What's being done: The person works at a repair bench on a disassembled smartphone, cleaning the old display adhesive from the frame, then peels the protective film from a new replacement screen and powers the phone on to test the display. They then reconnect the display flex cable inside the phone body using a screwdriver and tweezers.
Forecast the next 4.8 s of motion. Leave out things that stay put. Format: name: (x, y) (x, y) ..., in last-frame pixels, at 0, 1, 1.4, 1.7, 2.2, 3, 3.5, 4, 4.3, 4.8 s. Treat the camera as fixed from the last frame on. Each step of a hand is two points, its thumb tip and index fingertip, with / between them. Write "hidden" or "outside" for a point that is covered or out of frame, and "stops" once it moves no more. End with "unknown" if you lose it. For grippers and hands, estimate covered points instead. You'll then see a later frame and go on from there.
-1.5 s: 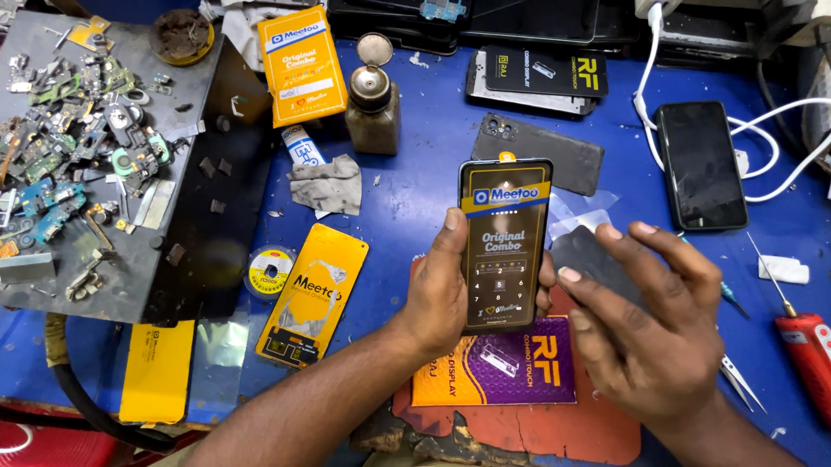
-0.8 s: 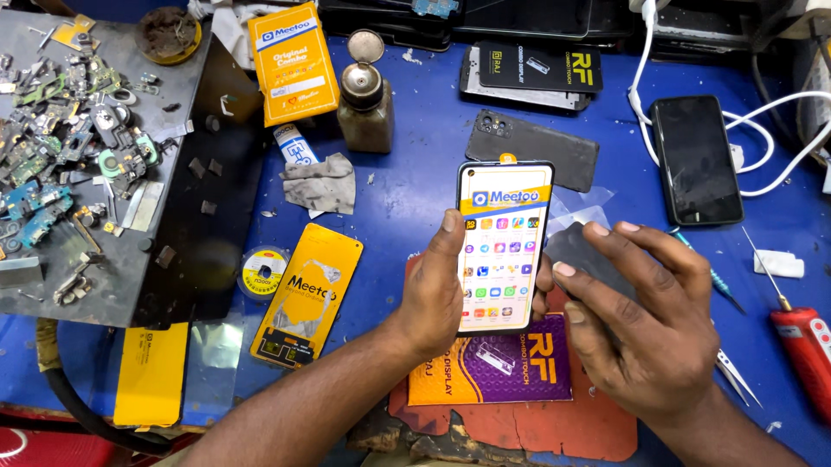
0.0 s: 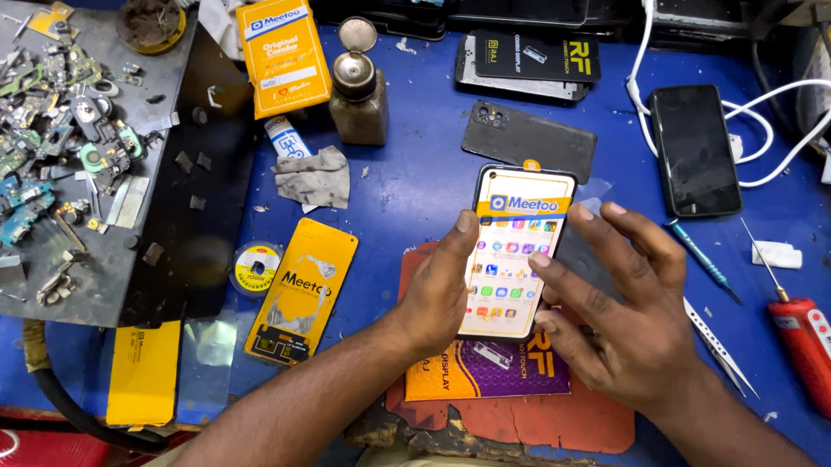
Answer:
smartphone with new display and open back: (514, 253) (499, 232) (503, 236) (527, 267) (503, 238) (496, 229) stops
left hand: (461, 218)/(529, 234) (441, 201)/(506, 210) (447, 205)/(516, 219) (484, 237)/(544, 256) (450, 205)/(524, 220) (440, 198)/(513, 215) (437, 196)/(513, 210) (433, 190)/(522, 228) (435, 193)/(519, 228) (435, 193)/(524, 221)
right hand: (531, 318)/(533, 262) (517, 355)/(491, 336) (527, 345)/(502, 323) (546, 298)/(579, 228) (517, 337)/(504, 307) (515, 338)/(496, 312) (508, 357)/(477, 337) (525, 353)/(500, 332) (528, 341)/(497, 322) (536, 343)/(505, 321)

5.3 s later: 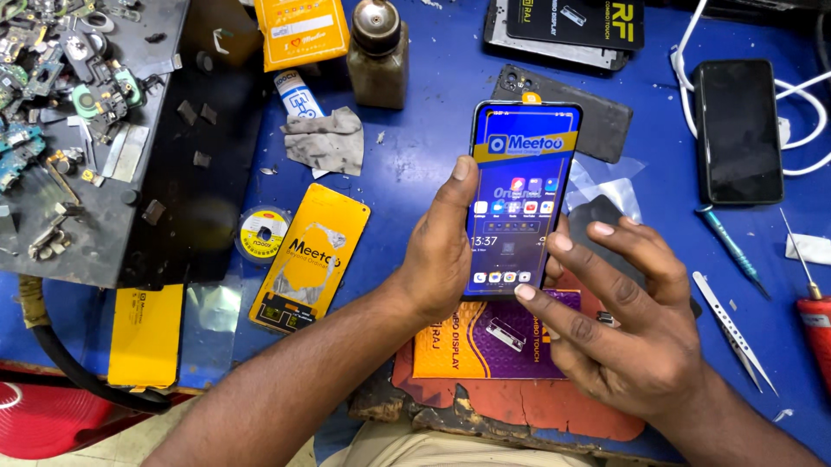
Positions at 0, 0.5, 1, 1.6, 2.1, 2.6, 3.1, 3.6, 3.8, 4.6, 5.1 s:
smartphone with new display and open back: (518, 201) (519, 203) (562, 245) (475, 369) (485, 364) (485, 365) (483, 367) (484, 382) (485, 385) (486, 385) (483, 376)
small metal cover bracket: (605, 318) (605, 318) (605, 318) (605, 318) (605, 318) (605, 318) (605, 352) (610, 360) (578, 417) (575, 341) (544, 350)
left hand: (457, 157)/(549, 207) (444, 173)/(555, 212) (322, 212)/(437, 118) (473, 429)/(480, 341) (492, 416)/(510, 326) (485, 416)/(518, 327) (485, 426)/(509, 330) (494, 417)/(508, 367) (547, 441)/(552, 411) (528, 417)/(539, 397) (514, 434)/(540, 400)
right hand: (553, 322)/(523, 300) (580, 273)/(583, 234) (604, 328)/(617, 290) (541, 415)/(517, 375) (658, 353)/(654, 334) (610, 380)/(619, 334) (611, 385)/(621, 342) (645, 399)/(639, 377) (626, 438)/(605, 437) (604, 348)/(597, 325) (568, 349)/(559, 332)

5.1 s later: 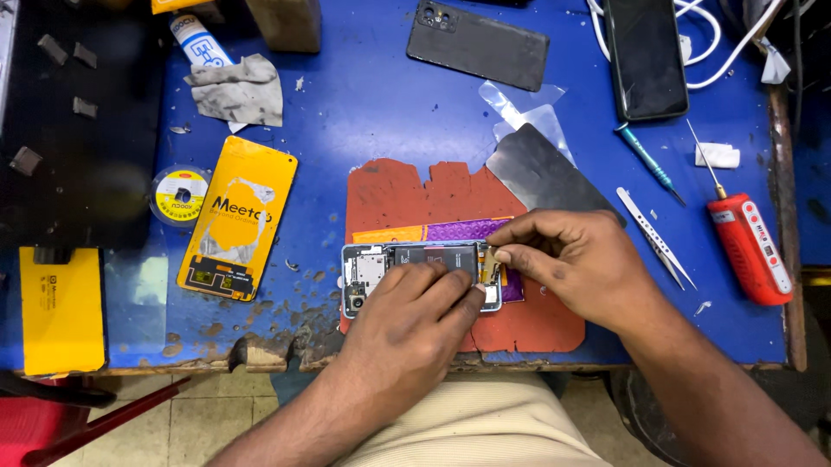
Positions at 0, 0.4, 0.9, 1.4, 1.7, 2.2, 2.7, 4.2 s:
right hand: (505, 253)/(496, 240) (503, 254)/(494, 240) (494, 259)/(489, 242) (489, 257)/(487, 244) (489, 256)/(489, 242) (491, 250)/(487, 242) (488, 256)/(487, 244) (494, 264)/(484, 237)

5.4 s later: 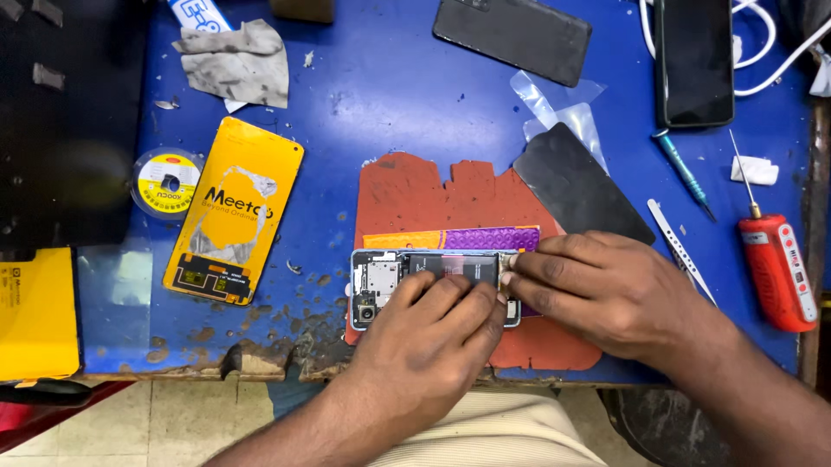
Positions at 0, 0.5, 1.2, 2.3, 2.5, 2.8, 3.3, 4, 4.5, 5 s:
smartphone with new display and open back: (435, 289) (431, 285) (433, 286) (460, 298) (463, 302) (459, 309) (423, 312) (435, 297) (443, 295) (443, 288)
teal precision screwdriver: (683, 173) (683, 173) (683, 173) (683, 173) (681, 174) (626, 174) (529, 175) (594, 218) (578, 247) (590, 265)
left hand: (479, 348)/(496, 302) (479, 351)/(492, 305) (478, 350)/(493, 306) (475, 353)/(501, 319) (465, 360)/(489, 326) (412, 315)/(417, 280) (357, 109)/(379, 119) (483, 264)/(486, 231) (481, 257)/(478, 241) (478, 319)/(505, 257)
right hand: (539, 301)/(512, 276) (542, 301)/(514, 275) (532, 283)/(508, 255) (637, 266)/(637, 255) (702, 199)/(712, 186) (693, 197)/(718, 163) (502, 196)/(545, 134) (563, 231)/(648, 182) (547, 259)/(631, 216) (564, 279)/(611, 229)

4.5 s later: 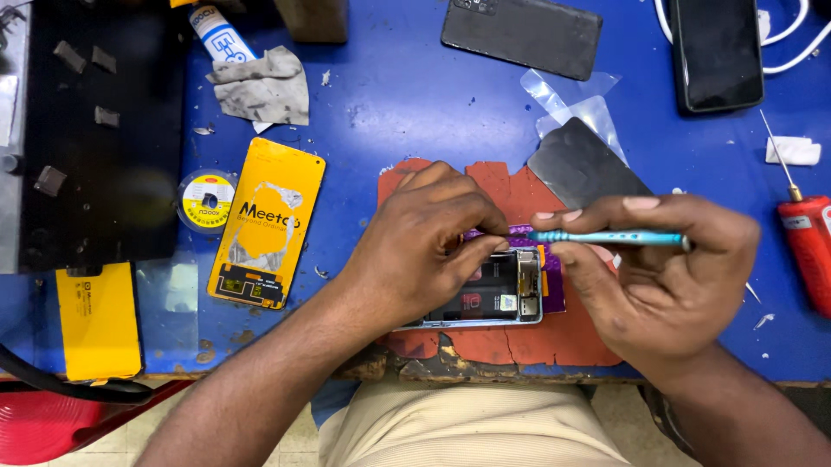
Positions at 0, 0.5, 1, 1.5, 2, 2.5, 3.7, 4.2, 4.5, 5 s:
teal precision screwdriver: (600, 237) (614, 255) (593, 256) (591, 250) (582, 247) (576, 250) (621, 286) (616, 289) (614, 292) (611, 286)
left hand: (498, 250)/(494, 236) (499, 312)/(523, 250) (497, 335)/(524, 273) (489, 339)/(514, 263) (492, 343)/(509, 267) (490, 340)/(504, 273) (493, 349)/(524, 268) (495, 346)/(522, 265) (496, 349)/(518, 269) (493, 346)/(522, 281)
right hand: (565, 250)/(646, 202) (585, 269)/(628, 216) (569, 262)/(592, 229) (565, 266)/(584, 234) (550, 259)/(583, 223) (556, 262)/(588, 226) (602, 287)/(658, 256) (594, 290)/(646, 265) stops

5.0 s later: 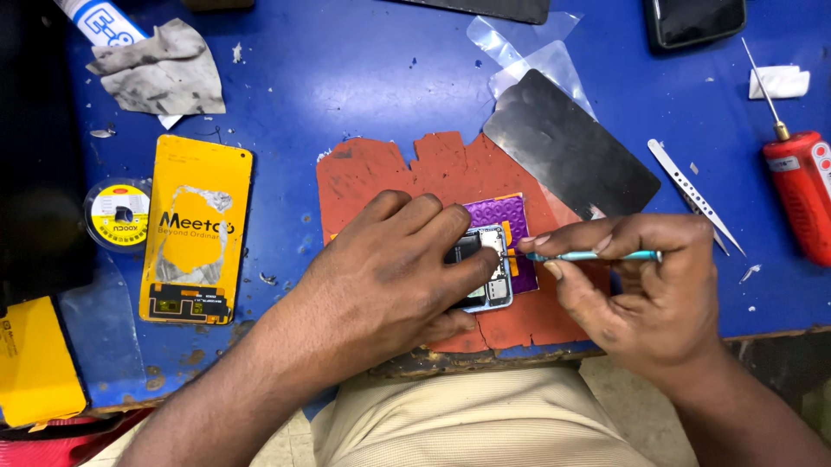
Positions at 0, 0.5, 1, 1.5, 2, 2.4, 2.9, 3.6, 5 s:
teal precision screwdriver: (587, 256) (592, 248) (591, 247) (588, 254) (586, 253) (546, 145) (523, 158) (557, 242) (518, 285)
left hand: (461, 340)/(484, 267) (462, 339)/(477, 269) (460, 338)/(477, 267) (460, 336)/(473, 268) (463, 338)/(474, 268) (319, 155)/(317, 127) (388, 194)/(382, 169) (453, 255)/(442, 236) (444, 310)/(454, 231)
right hand: (561, 267)/(617, 238) (562, 257)/(627, 231) (563, 257)/(627, 231) (556, 262)/(617, 242) (557, 255)/(623, 225) (520, 158)/(572, 113) (498, 176)/(551, 125) (520, 256)/(603, 217) (510, 306)/(540, 289)

